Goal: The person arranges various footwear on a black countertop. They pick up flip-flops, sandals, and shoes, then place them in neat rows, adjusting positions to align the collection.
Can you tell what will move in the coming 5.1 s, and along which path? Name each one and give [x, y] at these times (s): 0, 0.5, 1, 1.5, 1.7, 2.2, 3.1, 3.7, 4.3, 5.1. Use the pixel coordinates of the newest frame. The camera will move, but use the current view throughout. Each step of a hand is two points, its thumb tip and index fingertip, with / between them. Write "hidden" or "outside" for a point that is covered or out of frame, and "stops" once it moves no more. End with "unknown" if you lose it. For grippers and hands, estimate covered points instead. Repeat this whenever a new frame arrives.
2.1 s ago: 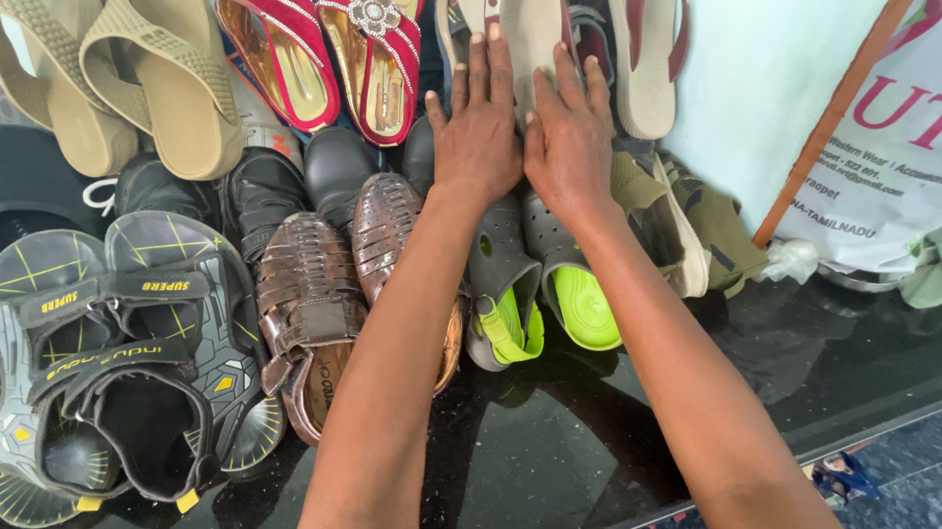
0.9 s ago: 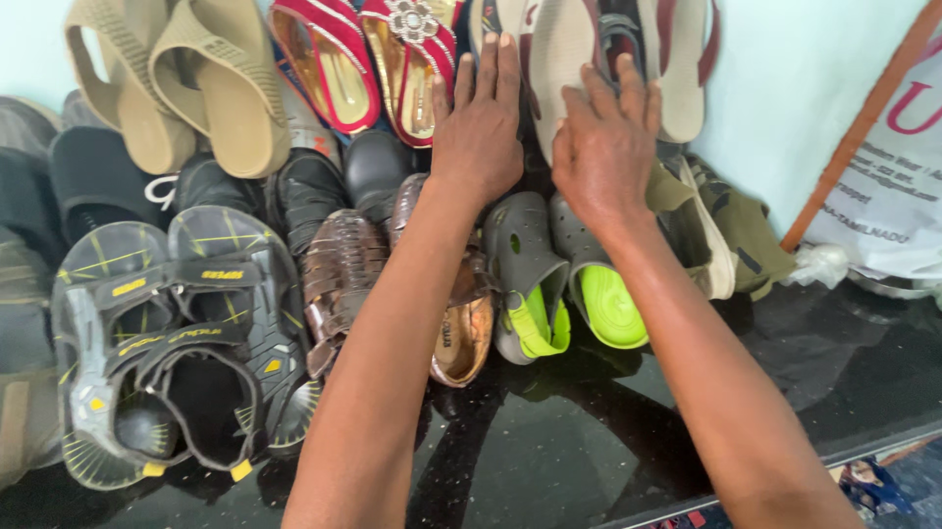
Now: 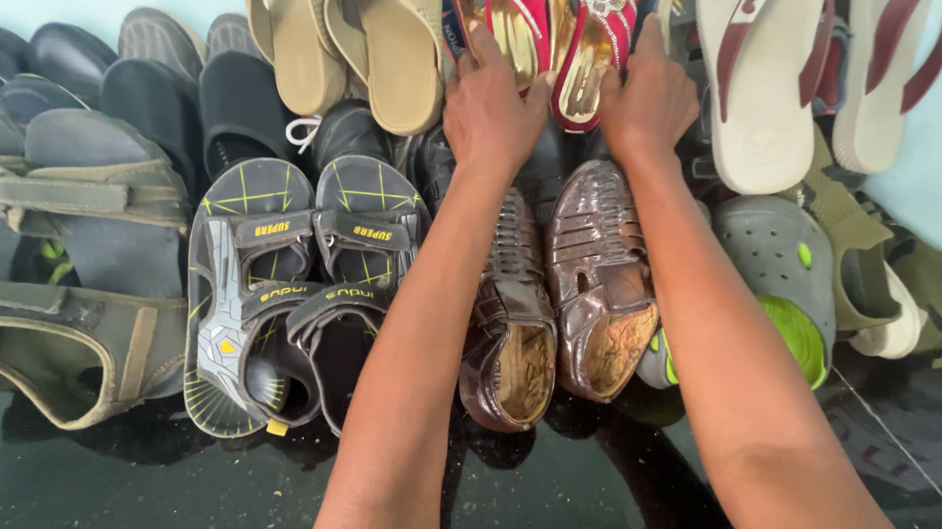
red and gold embellished sandal: [512, 32] [493, 41] [492, 43] [485, 26] [487, 27] [507, 35] [518, 27] [533, 28] [534, 23] [528, 38]
red and gold sandal with flower ornament: [595, 47] [619, 53] [575, 60] [580, 48] [579, 46] [596, 52] [604, 41] [602, 42] [619, 38] [604, 42]
left hand: [544, 80]/[468, 22] [516, 86]/[481, 40] [516, 87]/[484, 44] [510, 84]/[498, 46] [505, 90]/[510, 45] [538, 90]/[533, 44] [540, 98]/[496, 29] [553, 106]/[526, 74] [550, 97]/[527, 37] [525, 82]/[488, 7]
right hand: [606, 68]/[658, 12] [655, 54]/[670, 36] [603, 74]/[607, 20] [600, 67]/[626, 27] [597, 65]/[624, 24] [636, 44]/[648, 10] [633, 68]/[650, 5] [629, 76]/[646, 5] [631, 79]/[634, 8] [633, 46]/[626, 23]

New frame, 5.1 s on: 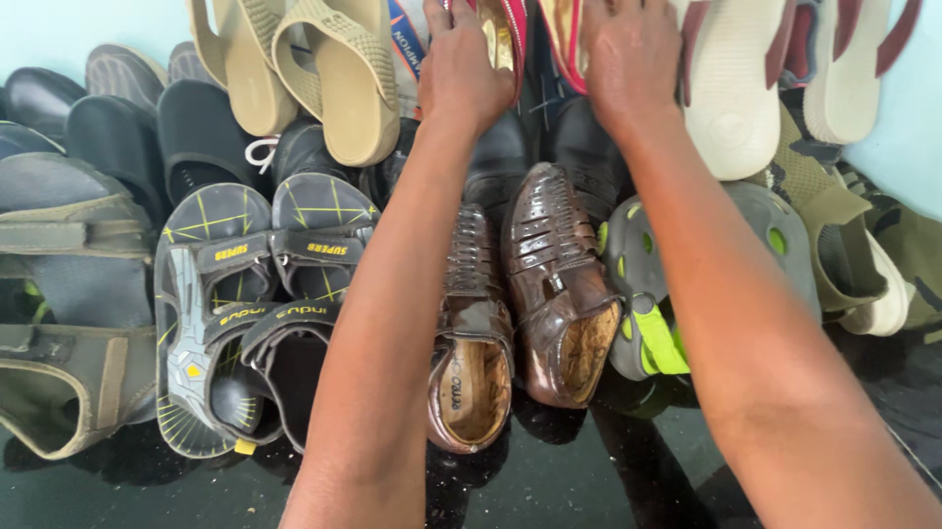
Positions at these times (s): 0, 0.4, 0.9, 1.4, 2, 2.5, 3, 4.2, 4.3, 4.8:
beige textured slipper: [244, 53] [244, 53] [244, 53] [203, 37] [224, 76] [219, 68] [248, 51] [302, 59] [297, 53] [297, 52]
beige textured slipper: [344, 71] [344, 71] [344, 71] [344, 71] [341, 74] [379, 58] [388, 59] [395, 66] stops
left hand: [499, 78]/[453, 3] [495, 70]/outside [497, 93]/[480, 14] [297, 102]/[262, 47] [297, 135]/[240, 63] [299, 111]/[252, 44] [324, 99]/[316, 38] [350, 100]/[354, 34] [345, 91]/[341, 16] [342, 95]/[320, 19]
right hand: [609, 31]/[600, 8] [617, 36]/[599, 6] [591, 56]/outside [389, 87]/[394, 64] [361, 79]/[383, 23] [397, 53]/[416, 21] [406, 70]/[434, 15] [411, 77]/[436, 23] [415, 83]/[440, 20] [425, 91]/[417, 19]

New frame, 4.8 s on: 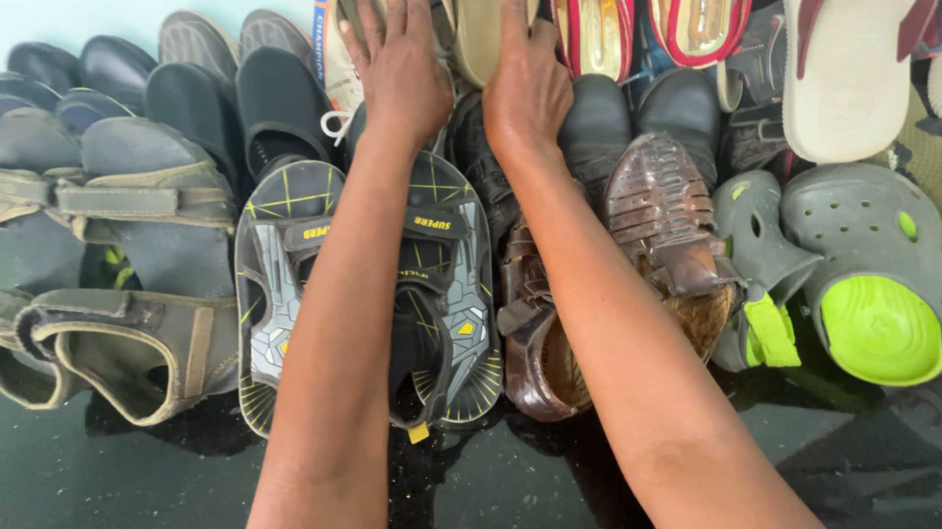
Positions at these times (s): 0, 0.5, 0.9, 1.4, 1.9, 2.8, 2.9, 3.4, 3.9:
beige textured slipper: [383, 22] [400, 24] [400, 9] outside outside stops
beige textured slipper: [489, 29] [498, 32] [497, 22] [479, 5] outside outside stops
left hand: [426, 68]/outside [435, 63]/outside [439, 64]/outside [413, 29]/[402, 16] [302, 106]/[290, 102] [625, 384]/[644, 307] [813, 439]/[841, 369] outside outside
right hand: [515, 62]/outside [475, 44]/[530, 9] [481, 50]/outside [493, 50]/outside [483, 50]/[478, 6] [806, 328]/[805, 271] outside outside outside

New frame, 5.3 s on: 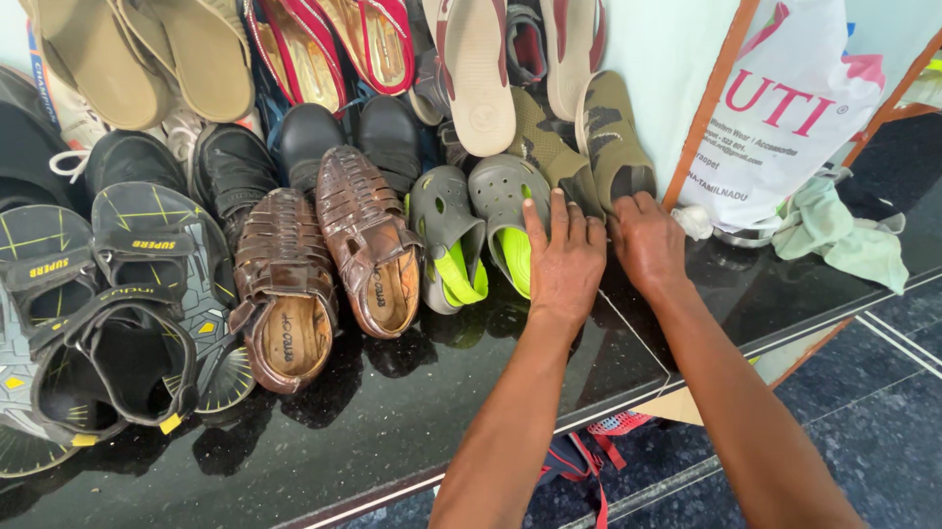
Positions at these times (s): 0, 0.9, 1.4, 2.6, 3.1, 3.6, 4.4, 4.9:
white flip-flop with maroon strap: [474, 62] [474, 62] [480, 40] [505, 16] [482, 24] [477, 31] [474, 67] [476, 40]
olive camouflage shoe: [615, 144] [601, 126] [595, 143] stops
left hand: [590, 240]/[586, 219] [591, 239]/[587, 212] [600, 248]/[596, 206] [550, 202]/[592, 187] [533, 207]/[587, 188] [589, 253]/[572, 202] [612, 244]/[601, 202] [606, 246]/[599, 204]
right hand: [613, 221]/[620, 214] [609, 141]/[607, 132] [458, 140]/[515, 48] [466, 76]/[502, 36] [449, 74]/[489, 45] [449, 88]/[492, 50] [447, 99]/[485, 58] [437, 84]/[492, 8]

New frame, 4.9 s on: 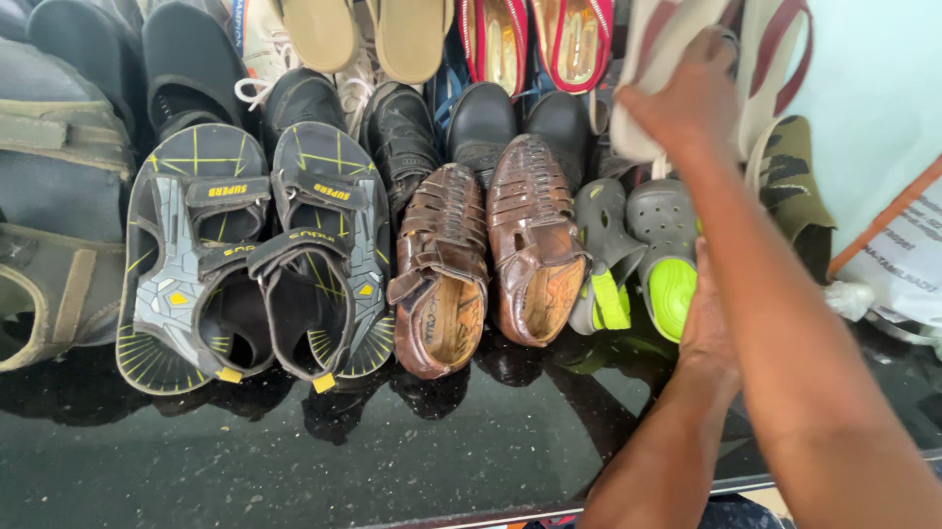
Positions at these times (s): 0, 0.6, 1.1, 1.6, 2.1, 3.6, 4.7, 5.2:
white flip-flop with maroon strap: [665, 56] [656, 56] [652, 67] [633, 68] stops
olive camouflage shoe: [792, 194] [792, 194] [792, 194] [808, 197] [820, 201] [786, 220] stops
olive camouflage shoe: hidden hidden hidden [727, 177] [739, 186] [695, 199] stops
grey sport sandal with yellow lines: [188, 259] [188, 259] [188, 259] [188, 259] [188, 259] [188, 259] [185, 282] [184, 240]
grey sport sandal with yellow lines: [330, 254] [330, 254] [330, 254] [330, 254] [330, 254] [330, 254] [311, 269] [321, 215]
left hand: [766, 308]/[769, 261] [705, 238]/[750, 226] [785, 271]/[774, 232] [772, 282]/[750, 220] [771, 278]/[749, 215] [431, 295]/[398, 230] [188, 438]/[112, 333] [214, 380]/[155, 291]
right hand: [619, 94]/[710, 26] [608, 98]/[693, 33] [620, 116]/[679, 49] [801, 173]/[827, 134] [796, 269]/[820, 235] [514, 305]/[564, 242] [271, 456]/[280, 347] [293, 365]/[259, 292]

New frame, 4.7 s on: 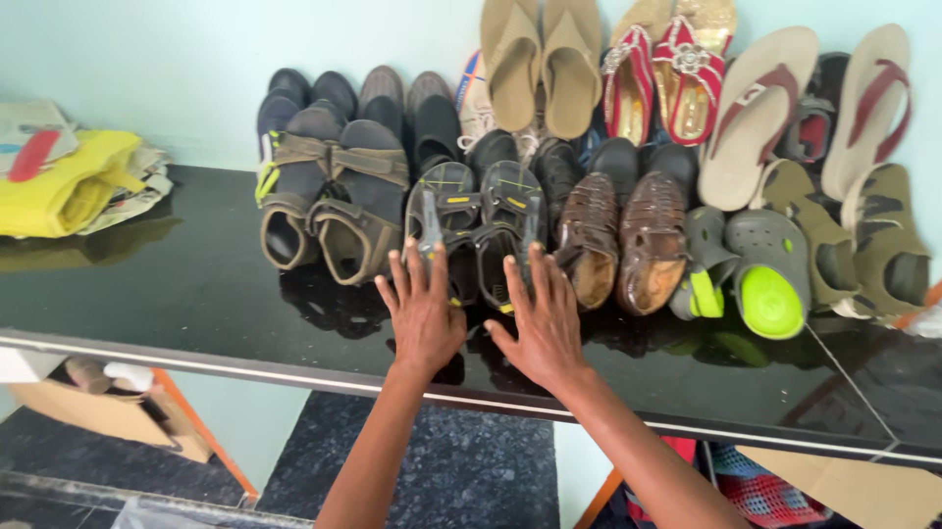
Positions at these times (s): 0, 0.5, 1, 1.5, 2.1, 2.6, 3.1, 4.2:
grey sport sandal with yellow lines: [443, 235] [441, 214] [432, 218] stops
grey sport sandal with yellow lines: [511, 235] [512, 210] [507, 203] [508, 212] [508, 212] [508, 212] [508, 212] [508, 200]
olive velcro-strap sandal: [299, 188] [299, 188] [299, 188] [288, 181] [272, 179] stops
left hand: [451, 307]/[434, 242] [448, 294]/[436, 234] [409, 294]/[370, 231] [352, 279]/[290, 223] [340, 274]/[298, 201] [258, 205]/[236, 202] [333, 175]/[283, 125] [397, 170]/[360, 116]
right hand: [493, 322]/[513, 257] [491, 293]/[484, 243] [459, 291]/[484, 233] [342, 288]/[342, 234] [350, 271]/[338, 229] [341, 246]/[354, 195] [348, 202]/[367, 149] [458, 204]/[498, 158]

